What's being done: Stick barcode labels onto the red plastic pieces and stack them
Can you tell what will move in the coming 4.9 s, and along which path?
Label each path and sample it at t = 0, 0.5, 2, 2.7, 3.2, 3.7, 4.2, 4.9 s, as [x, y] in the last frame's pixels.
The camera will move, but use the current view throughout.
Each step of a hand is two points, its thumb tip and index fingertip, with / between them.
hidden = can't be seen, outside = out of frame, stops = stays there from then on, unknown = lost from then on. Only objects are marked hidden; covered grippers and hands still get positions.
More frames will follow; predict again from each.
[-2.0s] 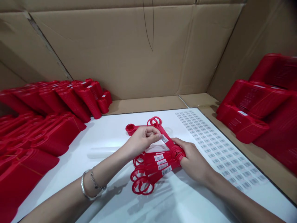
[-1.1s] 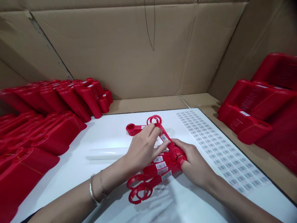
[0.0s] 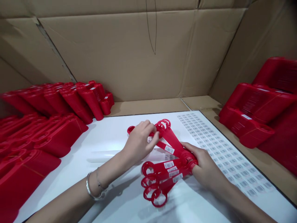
bunch of red plastic wrench-shaped pieces: [172, 166] [172, 169] [169, 174] [170, 176] [172, 173] [171, 176] [171, 178] [170, 178]
curled white label backing sheet: [118, 155] [118, 155] [118, 155] [118, 155] [118, 155] [118, 155] [133, 150] [129, 152]
left hand: [156, 134]/[156, 137] [162, 154]/[167, 155] [173, 144]/[171, 150] [166, 138]/[167, 129] [156, 138]/[161, 139] [166, 154]/[170, 157] [162, 157]/[161, 164] [175, 149]/[169, 154]
right hand: [188, 161]/[171, 142] [189, 166]/[170, 151] [187, 169]/[169, 153] [184, 171]/[167, 153] [187, 167]/[170, 150] [187, 171]/[169, 153] [186, 171]/[169, 160] [187, 173]/[170, 162]

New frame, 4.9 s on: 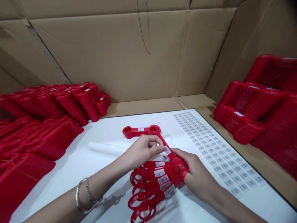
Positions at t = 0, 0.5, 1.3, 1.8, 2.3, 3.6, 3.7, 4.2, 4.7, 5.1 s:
bunch of red plastic wrench-shaped pieces: [163, 177] [163, 177] [163, 177] [169, 177] [169, 182] stops
curled white label backing sheet: [122, 151] [122, 151] [122, 151] [122, 151] [122, 151] [132, 149] [134, 147] [132, 149] stops
left hand: [168, 148]/[162, 153] [167, 146]/[163, 152] [148, 134]/[157, 130] [154, 140]/[154, 143] [155, 155]/[157, 159] [162, 161]/[164, 163] [163, 161]/[163, 166] [167, 152]/[165, 158] [172, 151]/[168, 157] [172, 151]/[169, 158]
right hand: [181, 171]/[164, 161] [179, 170]/[163, 159] [176, 171]/[160, 155] [183, 172]/[169, 152] [182, 176]/[169, 156] [186, 178]/[169, 157] [186, 178]/[168, 157] [186, 178]/[169, 158] [185, 177]/[168, 160] [186, 179]/[169, 160]

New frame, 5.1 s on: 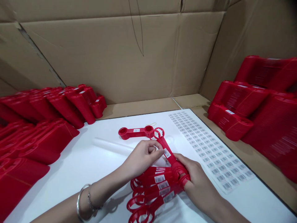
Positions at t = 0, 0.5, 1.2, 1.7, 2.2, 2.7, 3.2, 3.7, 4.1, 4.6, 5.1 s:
bunch of red plastic wrench-shaped pieces: [163, 182] [163, 184] [164, 182] [165, 183] [164, 182] [163, 182] [163, 184] [162, 185] [161, 187] [160, 188] [157, 209]
left hand: [166, 150]/[163, 157] [166, 152]/[158, 149] [161, 154]/[159, 157] [162, 162]/[160, 166] [162, 160]/[162, 166] [168, 152]/[163, 158] [169, 152]/[162, 156] [170, 155]/[160, 153] [156, 138]/[156, 132] [136, 161]/[143, 158] outside/[156, 192]
right hand: [180, 177]/[163, 159] [178, 177]/[162, 161] [179, 176]/[164, 157] [178, 174]/[164, 158] [178, 174]/[164, 157] [179, 176]/[164, 160] [179, 177]/[163, 161] [177, 178]/[162, 161] [176, 179]/[161, 165] [174, 186]/[163, 167] [180, 205]/[166, 182]

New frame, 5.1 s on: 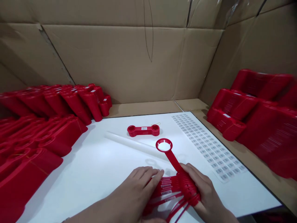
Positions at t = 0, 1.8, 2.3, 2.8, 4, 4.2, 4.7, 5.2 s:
bunch of red plastic wrench-shaped pieces: [169, 189] hidden hidden hidden [168, 161] [170, 163] stops
sheet of barcode labels: [202, 142] [207, 140] [244, 153] [147, 172] [125, 164] stops
left hand: outside/[168, 177] [190, 140]/[192, 138] [203, 136]/[198, 139] [160, 183]/[162, 172] [162, 144]/[163, 142] [162, 144]/[163, 145] [165, 144]/[164, 144] [166, 146]/[166, 146]

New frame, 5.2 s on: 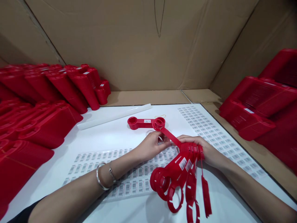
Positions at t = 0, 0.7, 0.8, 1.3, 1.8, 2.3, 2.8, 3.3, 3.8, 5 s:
bunch of red plastic wrench-shaped pieces: [181, 166] [182, 167] [182, 167] [185, 168] [191, 167] [188, 166] [182, 162] [182, 160] [181, 162] [183, 157]
sheet of barcode labels: [123, 173] [123, 173] [123, 173] [126, 171] [127, 169] [124, 169] [124, 166] stops
right hand: [181, 149]/[171, 144] [181, 151]/[170, 146] [181, 150]/[171, 146] [182, 150]/[172, 145] [185, 146]/[174, 141] [186, 148]/[178, 141] [182, 150]/[175, 144] [183, 149]/[176, 143] [184, 149]/[176, 144] [188, 143]/[178, 137]

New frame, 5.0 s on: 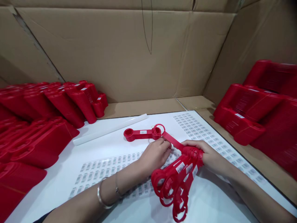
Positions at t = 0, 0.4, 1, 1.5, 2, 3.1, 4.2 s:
bunch of red plastic wrench-shaped pieces: [180, 168] [177, 165] [175, 180] [175, 181] [175, 180] [176, 179] [152, 175]
left hand: [170, 150]/[172, 150] [170, 142]/[166, 146] [174, 148]/[168, 153] [174, 147]/[168, 152] [174, 149]/[168, 153] [177, 152]/[169, 145] [142, 149]/[142, 154]
right hand: [185, 154]/[174, 148] [191, 156]/[173, 146] [190, 166]/[180, 167] [190, 168]/[179, 168] [191, 167]/[180, 167] [188, 167]/[171, 155] [166, 161]/[159, 148]

